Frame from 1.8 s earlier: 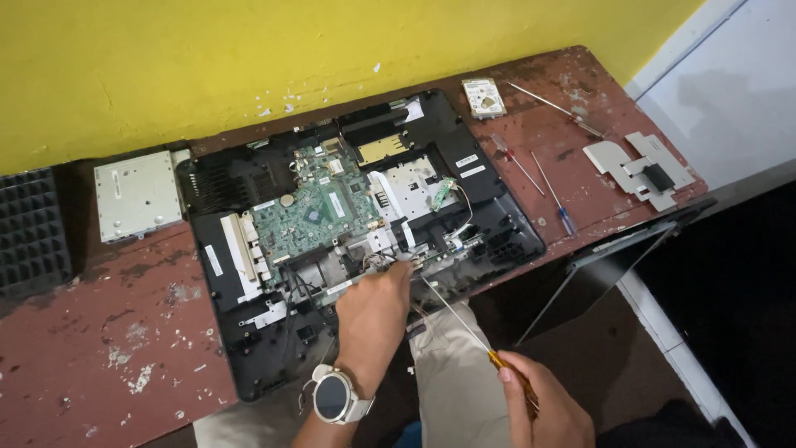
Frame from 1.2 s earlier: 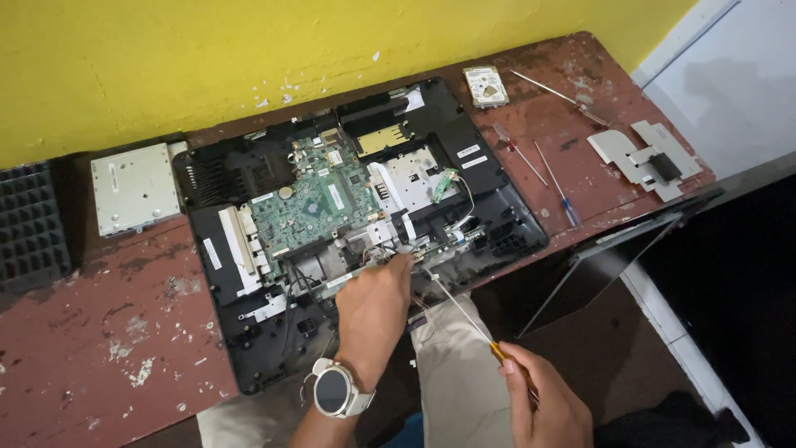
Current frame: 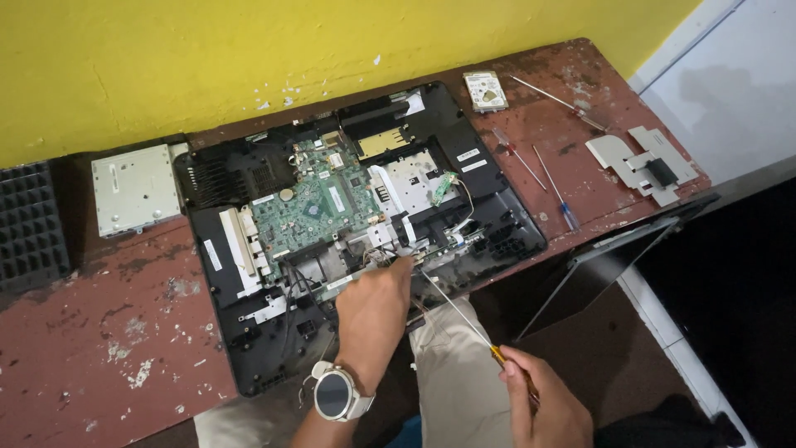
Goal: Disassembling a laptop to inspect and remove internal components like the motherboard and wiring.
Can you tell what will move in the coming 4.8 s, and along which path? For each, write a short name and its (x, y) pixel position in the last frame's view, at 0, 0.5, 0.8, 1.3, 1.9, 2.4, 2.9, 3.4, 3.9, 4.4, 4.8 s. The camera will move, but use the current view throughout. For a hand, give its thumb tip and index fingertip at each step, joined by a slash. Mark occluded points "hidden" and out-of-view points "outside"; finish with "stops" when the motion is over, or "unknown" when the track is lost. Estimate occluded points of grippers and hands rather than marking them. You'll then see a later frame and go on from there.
right hand: (512, 363)/(503, 347) (505, 362)/(494, 348) (478, 368)/(490, 343) (498, 367)/(509, 334) (507, 355)/(503, 347) (507, 360)/(504, 346) (498, 370)/(492, 357) (486, 368)/(504, 339) (503, 365)/(502, 344) (500, 370)/(502, 351) (496, 372)/(496, 350)

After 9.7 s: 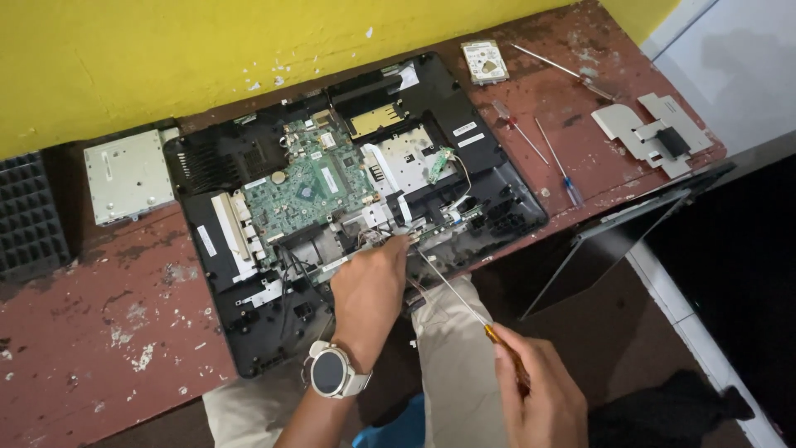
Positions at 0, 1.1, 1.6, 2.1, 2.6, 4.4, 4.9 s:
long screwdriver with orange handle: (490, 331) (528, 330) (533, 388) (515, 390) (522, 211) hidden hidden
narrow green circuit board: (444, 229) (444, 229) (444, 229) (444, 229) (431, 243) (145, 318) (77, 316)
left hand: (402, 248)/(403, 250) (404, 244)/(399, 227) (271, 259)/(324, 272) (287, 276)/(329, 305) (414, 262)/(393, 249) (82, 414)/(96, 399) (31, 385)/(44, 386)
right hand: (502, 351)/(494, 325) (538, 346)/(550, 324) (557, 404)/(568, 373) (533, 402)/(523, 388) (506, 236)/(515, 223) (473, 282)/(506, 302) unknown

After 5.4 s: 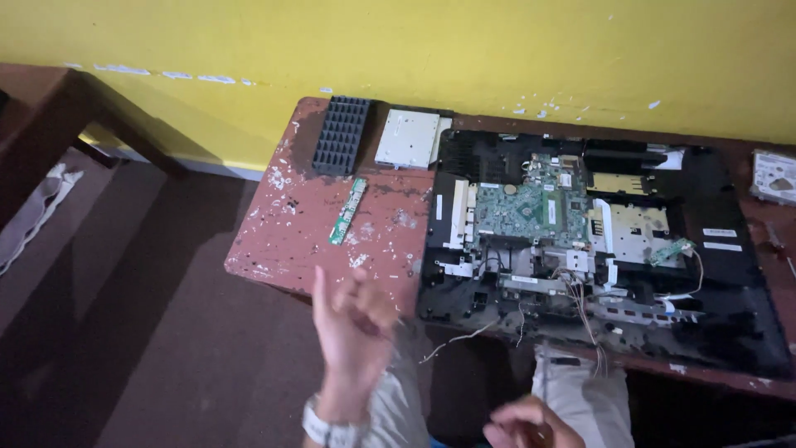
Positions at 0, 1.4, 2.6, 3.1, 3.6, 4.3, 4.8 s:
long screwdriver with orange handle: hidden (327, 213) (328, 212) (338, 246) (747, 434) outside (669, 253)
left hand: (318, 269)/(360, 279) (286, 331)/(309, 325) (280, 335)/(302, 335) unknown
right hand: (486, 433)/(490, 421) (325, 220)/(332, 221) (328, 218)/(327, 219) (318, 257)/(323, 272) outside/(720, 434) outside (687, 244)/(732, 215)

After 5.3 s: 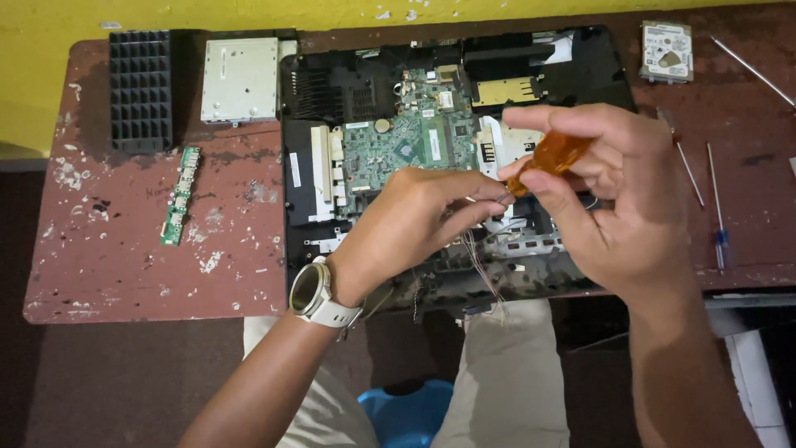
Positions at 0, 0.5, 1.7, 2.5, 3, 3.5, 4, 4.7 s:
long screwdriver with orange handle: (516, 187) (505, 189) (500, 182) (512, 184) (555, 155) (583, 151) (633, 172) (642, 183)
left hand: (503, 216)/(513, 193) (507, 217)/(513, 208) (513, 214)/(497, 200) (521, 206)/(499, 199) (468, 146)/(482, 145) (466, 219)/(461, 224) (481, 187)/(452, 244) (468, 215)/(458, 223)
right hand: (525, 174)/(561, 125) (524, 167)/(523, 136) (462, 228)/(470, 207) (481, 219)/(492, 230) (504, 205)/(491, 181) (513, 200)/(511, 187) (551, 206)/(547, 196) (557, 214)/(553, 206)

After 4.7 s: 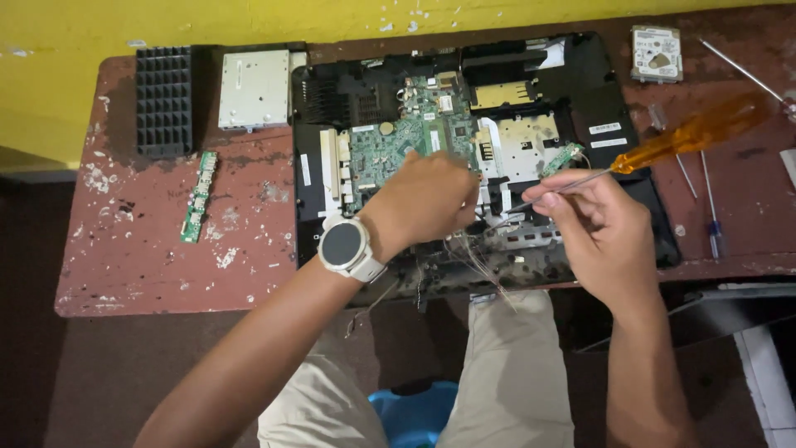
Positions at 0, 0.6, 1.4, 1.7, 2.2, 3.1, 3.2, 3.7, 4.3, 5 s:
long screwdriver with orange handle: (622, 165) (446, 173) (428, 185) (405, 188) (407, 185) (417, 205) (413, 210) (400, 206) (390, 198) (391, 196)
left hand: (467, 206)/(458, 214) (408, 220)/(400, 217) (371, 210)/(369, 175) (383, 219)/(389, 189) (387, 209)/(397, 194) (397, 227)/(404, 208) (396, 229)/(400, 217) (395, 223)/(388, 219) (389, 217)/(386, 208) (378, 230)/(368, 192)
right hand: (547, 197)/(543, 191) (423, 207)/(414, 198) (401, 215)/(394, 210) (395, 219)/(393, 213) (403, 218)/(397, 218) (399, 226)/(414, 232) (401, 228)/(427, 243) (389, 227)/(385, 215) (393, 230)/(385, 218) (387, 232)/(376, 204)

